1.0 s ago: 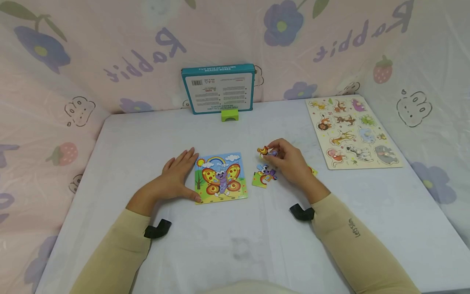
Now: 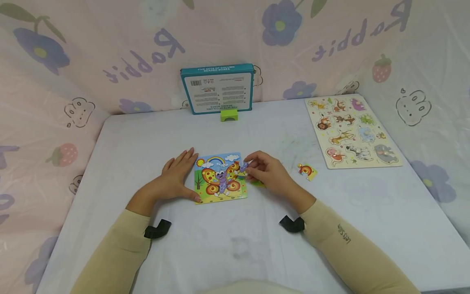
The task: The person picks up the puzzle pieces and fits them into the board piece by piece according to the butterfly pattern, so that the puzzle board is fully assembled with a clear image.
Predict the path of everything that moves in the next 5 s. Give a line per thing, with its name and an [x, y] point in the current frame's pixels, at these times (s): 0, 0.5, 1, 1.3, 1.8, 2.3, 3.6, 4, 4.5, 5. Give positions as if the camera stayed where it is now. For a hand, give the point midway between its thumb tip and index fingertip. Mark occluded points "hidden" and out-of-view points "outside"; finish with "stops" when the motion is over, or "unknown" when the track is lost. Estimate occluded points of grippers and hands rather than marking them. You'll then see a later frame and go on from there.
butterfly lower-body puzzle piece: [239, 171] [234, 177] [226, 184] [221, 188] [220, 192] stops
right hand: [247, 167] [240, 175] [234, 183] [230, 189] [223, 195] [222, 197] [226, 204] stops

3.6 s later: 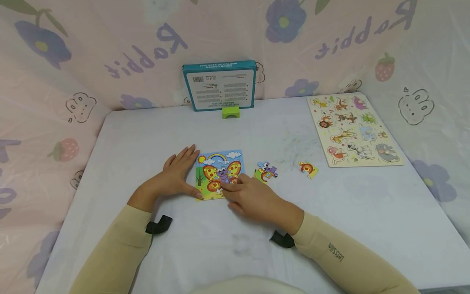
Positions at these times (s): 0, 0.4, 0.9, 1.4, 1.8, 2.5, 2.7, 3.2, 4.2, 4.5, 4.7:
right hand: [227, 201] [226, 202] [225, 202] [225, 202] [225, 202] [225, 204] [225, 204] [226, 198] [276, 144] [270, 163] [270, 168]

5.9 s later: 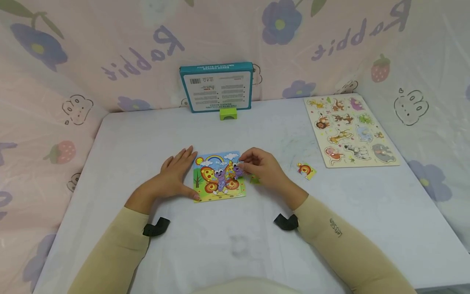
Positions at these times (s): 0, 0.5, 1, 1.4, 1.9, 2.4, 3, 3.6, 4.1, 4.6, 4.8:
butterfly face puzzle piece: [236, 170] [222, 175] stops
right hand: [242, 164] [226, 168] [224, 170] [222, 175] [218, 189] [219, 189] [217, 188] [244, 152] [265, 154] [261, 178] [260, 177]

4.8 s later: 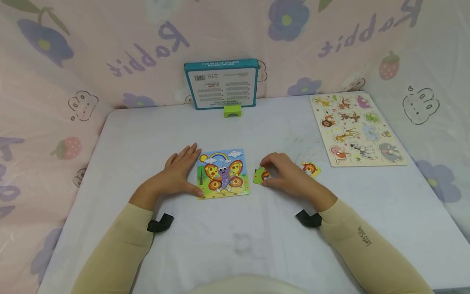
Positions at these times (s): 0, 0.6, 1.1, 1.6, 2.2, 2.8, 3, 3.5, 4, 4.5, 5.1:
green grass puzzle piece: [262, 176] [247, 177] [226, 180] [214, 183] [211, 187] stops
right hand: [264, 175] [249, 173] [227, 176] [215, 176] [211, 181] [210, 198] [210, 199] [208, 200] [218, 185] [266, 167] [317, 150]

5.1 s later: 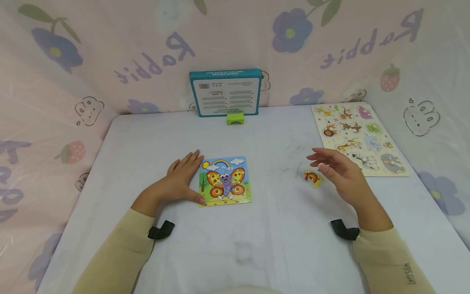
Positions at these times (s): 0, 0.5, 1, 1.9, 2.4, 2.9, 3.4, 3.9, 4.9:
orange wing puzzle piece: [313, 178] [313, 178] [313, 178] [312, 180] [310, 181] [309, 182] [297, 181] [273, 184] [240, 189]
right hand: [319, 159] [338, 159] [319, 170] [312, 176] [309, 179] [310, 181] [298, 177] [279, 183] [246, 186]

